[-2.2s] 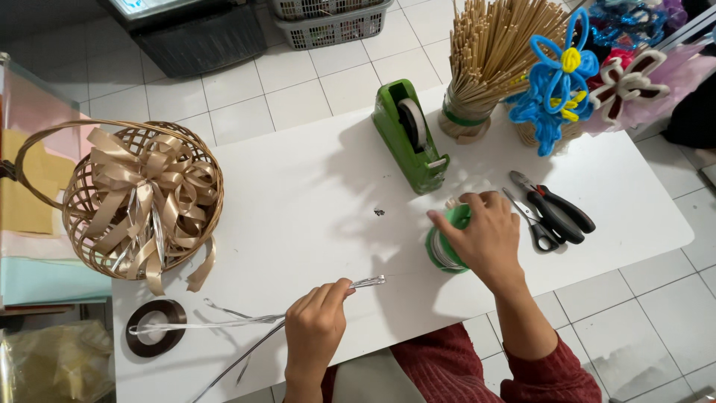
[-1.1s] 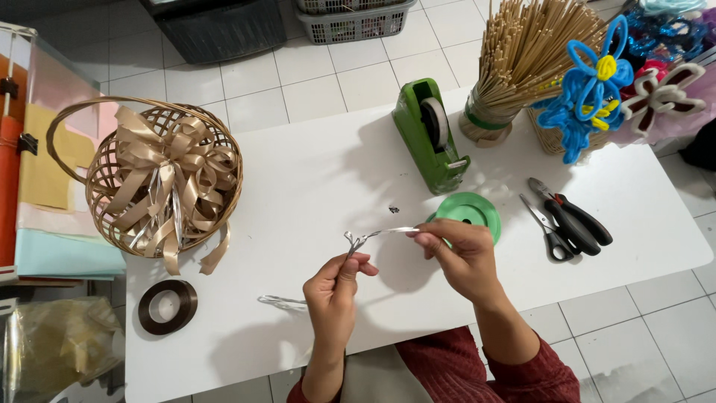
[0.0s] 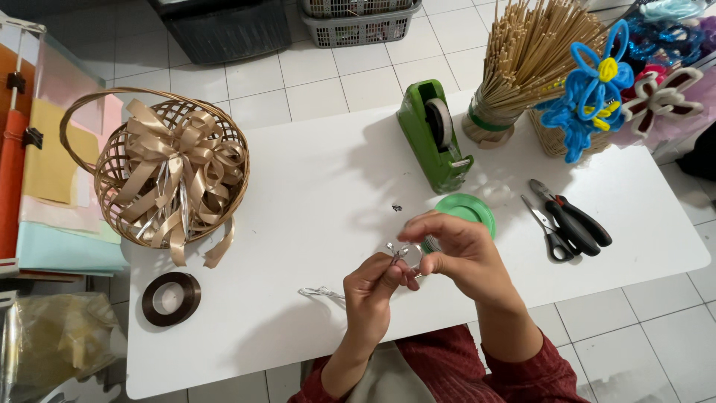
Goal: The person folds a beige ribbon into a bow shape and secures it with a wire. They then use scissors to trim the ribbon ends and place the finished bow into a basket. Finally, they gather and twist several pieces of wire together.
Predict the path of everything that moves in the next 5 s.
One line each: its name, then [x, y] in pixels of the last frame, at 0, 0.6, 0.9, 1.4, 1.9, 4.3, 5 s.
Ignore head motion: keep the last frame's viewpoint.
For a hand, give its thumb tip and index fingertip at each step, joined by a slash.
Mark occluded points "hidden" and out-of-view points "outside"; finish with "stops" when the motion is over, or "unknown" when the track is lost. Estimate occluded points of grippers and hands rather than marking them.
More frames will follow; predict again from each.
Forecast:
bundle of silver wire strands: [392, 263] [395, 269] [440, 253] [521, 264] [535, 275] [400, 233] [425, 309]
left hand: [396, 267]/[410, 277] [414, 272]/[413, 293] [433, 261]/[434, 280] [442, 274]/[446, 280] [425, 278]/[429, 281] [342, 294]/[350, 284] [383, 315]/[377, 303]
right hand: [415, 268]/[408, 233] [409, 260]/[409, 284] [460, 251]/[444, 274] outside outside outside/[375, 398] [410, 313]/[404, 307]

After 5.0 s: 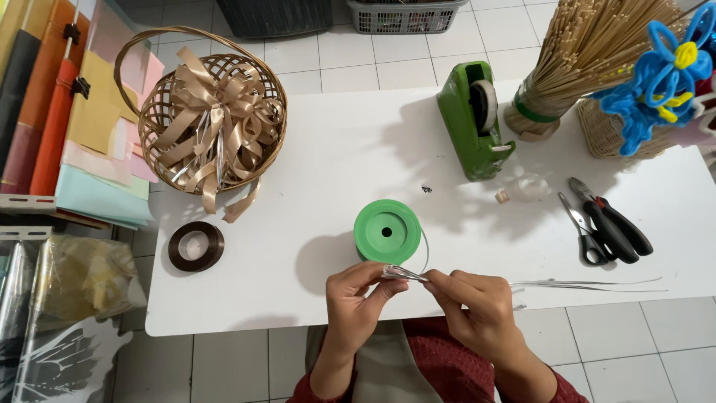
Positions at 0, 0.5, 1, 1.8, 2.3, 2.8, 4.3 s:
green spool of silver wire: [387, 232] [387, 232] [387, 232] [387, 232] [354, 279] [452, 240] [495, 225]
bundle of silver wire strands: [447, 281] [439, 283] [437, 283] [351, 310] [362, 324] [345, 299] [329, 270]
left hand: [403, 283]/[399, 270] [403, 296]/[389, 262] [382, 308]/[385, 298] [293, 298]/[303, 307] [297, 293]/[309, 302] [246, 277]/[257, 284] [230, 254]/[238, 258]
right hand: [431, 284]/[427, 277] [419, 286]/[409, 280] [401, 290]/[394, 296] [367, 319]/[373, 320] [360, 305]/[331, 281] [451, 195]/[466, 188] [381, 286]/[362, 283]

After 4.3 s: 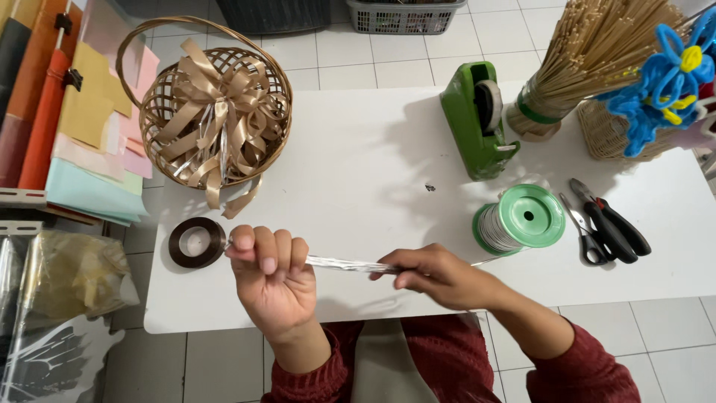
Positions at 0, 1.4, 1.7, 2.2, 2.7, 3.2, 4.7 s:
bundle of silver wire strands: [341, 265] [369, 213] [361, 253] [396, 252] [418, 258] [450, 242] [593, 191]
left hand: [243, 247]/[251, 252] [415, 295]/[359, 382] [442, 237]/[454, 225] [418, 240]/[436, 235] [450, 231]/[456, 230] [451, 237]/[454, 239] [460, 248]/[458, 270]
right hand: [393, 282]/[373, 279] [456, 220]/[453, 236] [451, 240]/[455, 258] [479, 234]/[474, 232] [469, 244]/[475, 235] [453, 249]/[467, 244] unknown

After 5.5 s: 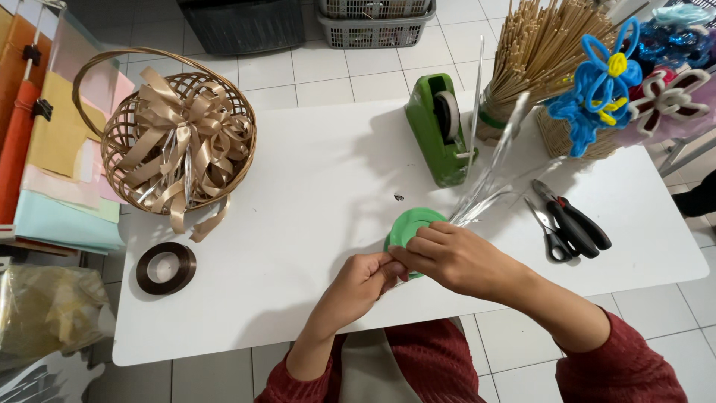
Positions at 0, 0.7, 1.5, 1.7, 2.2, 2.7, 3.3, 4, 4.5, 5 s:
bundle of silver wire strands: [470, 207] [436, 228] [383, 244] [373, 250] [328, 213] [288, 173] [296, 241] [331, 202] [344, 245] [349, 213]
left hand: [402, 260]/[397, 284] [361, 237]/[362, 234] [388, 253]/[382, 233] [383, 255]/[383, 235] [293, 197]/[307, 202] [205, 125]/[206, 112] [132, 196]/[169, 233] [146, 248]/[115, 237] [381, 232]/[370, 248] [347, 210]/[363, 218]
right hand: [402, 258]/[403, 254] [435, 223]/[425, 230] [389, 240]/[377, 248] [379, 246]/[369, 231] [344, 222]/[346, 244] [372, 223]/[369, 243] [424, 252]/[425, 270] [419, 223]/[424, 249] [406, 241]/[405, 257] [414, 212]/[411, 218]

